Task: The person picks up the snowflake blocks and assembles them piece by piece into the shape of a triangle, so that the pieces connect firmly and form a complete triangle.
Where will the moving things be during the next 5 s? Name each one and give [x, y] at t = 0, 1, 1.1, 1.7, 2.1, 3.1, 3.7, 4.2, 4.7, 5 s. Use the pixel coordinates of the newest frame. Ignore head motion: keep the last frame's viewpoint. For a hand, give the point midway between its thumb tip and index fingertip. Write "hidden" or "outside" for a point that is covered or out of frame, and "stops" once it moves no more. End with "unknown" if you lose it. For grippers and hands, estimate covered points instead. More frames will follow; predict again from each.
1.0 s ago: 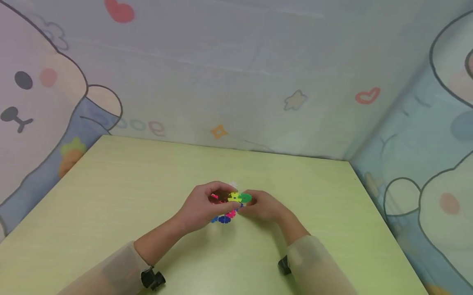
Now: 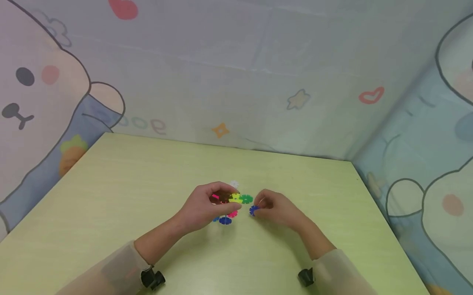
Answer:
dark blue snowflake block: [253, 211] [259, 203] [259, 203] [256, 204] [254, 207] [253, 206] [252, 207] [249, 202] stops
right hand: [252, 205] [258, 198] [257, 198] [254, 200] [252, 204] [251, 204] [250, 205] [252, 201] [238, 209] [232, 208]

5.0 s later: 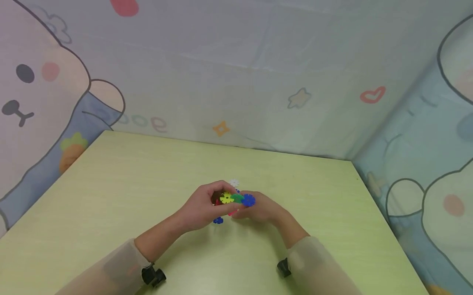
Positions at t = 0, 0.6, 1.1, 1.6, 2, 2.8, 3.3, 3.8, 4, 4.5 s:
dark blue snowflake block: [248, 201] [247, 200] [246, 198] [247, 199] [247, 199] [248, 195] [242, 191] [242, 191] stops
pink snowflake block: [232, 214] [240, 214] [259, 202] [259, 200] [259, 198] [258, 193] stops
left hand: [237, 199] [235, 197] [234, 196] [235, 197] [240, 197] [242, 193] [236, 189] stops
right hand: [232, 207] [240, 211] [257, 198] [256, 197] [254, 195] [253, 193] [251, 193] [239, 193] [235, 192] [239, 200]

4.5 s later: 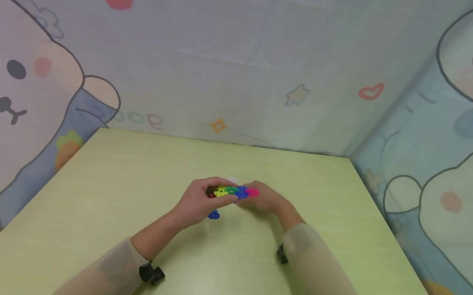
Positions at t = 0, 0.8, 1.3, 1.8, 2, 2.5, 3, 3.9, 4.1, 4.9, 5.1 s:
multicolored snowflake block assembly: [220, 192] [220, 193] [218, 193] [219, 194] [220, 194] [220, 193] [216, 193] [221, 190] [225, 190] [235, 186] [243, 178]
dark blue snowflake block: [242, 193] [240, 193] [238, 193] [240, 194] [240, 194] [240, 193] [238, 193] [239, 186] [244, 189] [257, 186] [263, 182]
pink snowflake block: [253, 193] [251, 193] [250, 194] [250, 195] [250, 195] [251, 196] [248, 195] [249, 187] [254, 189] [267, 188] [273, 184]
dark blue snowflake block: hidden [256, 197] [264, 195] [261, 198] [261, 199] [261, 199] [258, 198] [260, 188] [265, 191] [276, 192] [281, 188]
left hand: [235, 191] [233, 191] [232, 192] [233, 192] [235, 191] [236, 191] [233, 190] [230, 182] [232, 181] [230, 175] [230, 184]
right hand: [237, 198] [252, 192] [261, 191] [258, 193] [258, 193] [256, 194] [253, 193] [253, 185] [246, 188] [250, 185] [256, 180]

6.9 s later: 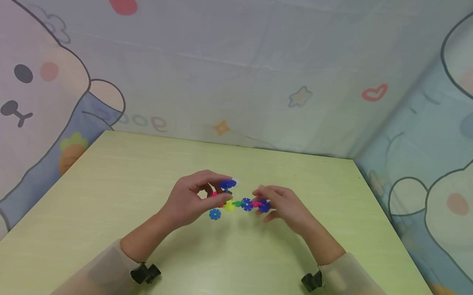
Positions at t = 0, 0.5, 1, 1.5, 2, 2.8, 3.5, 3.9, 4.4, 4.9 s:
multicolored snowflake block assembly: [228, 205] [224, 207] [218, 215] [237, 214] [246, 213] [242, 212] [243, 213] [240, 215] [234, 213] [224, 192]
dark blue snowflake block: [246, 204] [242, 208] [236, 218] [256, 213] [266, 215] [259, 214] [261, 216] [258, 218] [252, 215] [240, 192]
pink snowflake block: [256, 205] [251, 208] [244, 219] [265, 213] [275, 216] [268, 217] [269, 218] [266, 220] [260, 217] [249, 192]
dark blue snowflake block: [264, 206] [259, 210] [251, 221] [274, 214] [285, 219] [277, 220] [278, 220] [275, 222] [268, 218] [256, 192]
white snowflake block: [236, 181] [236, 181] [241, 186] [258, 190] [262, 188] [255, 190] [252, 191] [248, 193] [241, 187] [228, 166]
left hand: [228, 189] [226, 190] [224, 191] [232, 189] [236, 183] [239, 187] [238, 189] [237, 190] [229, 186] [216, 168]
right hand: [253, 189] [239, 181] [237, 184] [255, 187] [260, 184] [253, 184] [248, 187] [244, 189] [243, 186] [230, 209]

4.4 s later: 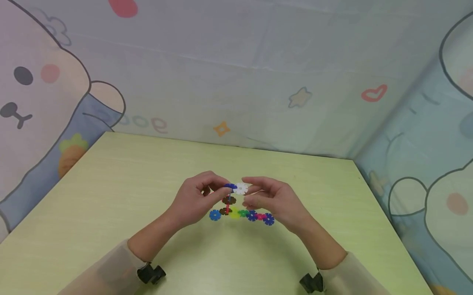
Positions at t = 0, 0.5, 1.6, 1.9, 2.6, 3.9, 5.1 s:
multicolored snowflake block assembly: [234, 213] [224, 193] [226, 194] [227, 195] [231, 208] [243, 216] [227, 201]
dark blue snowflake block: [252, 216] [240, 193] [243, 194] [243, 196] [247, 208] [261, 216] [244, 205]
pink snowflake block: [260, 217] [249, 193] [251, 195] [251, 197] hidden [270, 218] [252, 209]
dark blue snowflake block: [268, 219] [256, 193] [260, 197] [259, 199] hidden [279, 222] [259, 212]
white snowflake block: [241, 188] [228, 167] [231, 167] [232, 170] [238, 181] [240, 189] [234, 183]
light blue snowflake block: [214, 215] [214, 215] [230, 233] [232, 233] [245, 226] [249, 188] [243, 184]
left hand: [229, 187] [216, 168] [220, 168] [220, 170] [225, 180] [237, 192] [232, 184]
right hand: [243, 186] [230, 210] [233, 229] [230, 228] [245, 218] [250, 185] [243, 182]

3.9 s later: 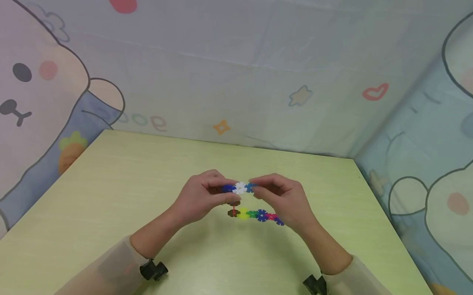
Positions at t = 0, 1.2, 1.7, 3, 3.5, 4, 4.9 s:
multicolored snowflake block assembly: [243, 215] [228, 200] [225, 208] [219, 215] [220, 217] [224, 216] [227, 218]
dark blue snowflake block: [262, 216] [244, 204] [243, 211] [237, 218] [238, 220] [242, 219] [244, 223]
pink snowflake block: [271, 217] [252, 208] [252, 214] [246, 220] [247, 222] [251, 221] [253, 225]
dark blue snowflake block: [279, 221] [259, 211] [260, 216] [254, 224] [255, 225] [259, 224] [261, 229]
white snowflake block: [240, 188] [234, 182] [231, 184] [226, 188] [227, 191] [229, 191] [232, 193]
light blue snowflake block: [250, 188] [243, 183] [240, 184] [237, 188] [238, 191] [240, 192] [243, 194]
pink snowflake block: [227, 199] [227, 199] [227, 199] [229, 201] [235, 203] [254, 196] [257, 195]
left hand: [237, 191] [232, 183] [231, 184] [227, 188] [227, 190] [230, 191] [235, 192]
right hand: [250, 184] [243, 181] [241, 181] [234, 199] [235, 199] [250, 192] [255, 191]

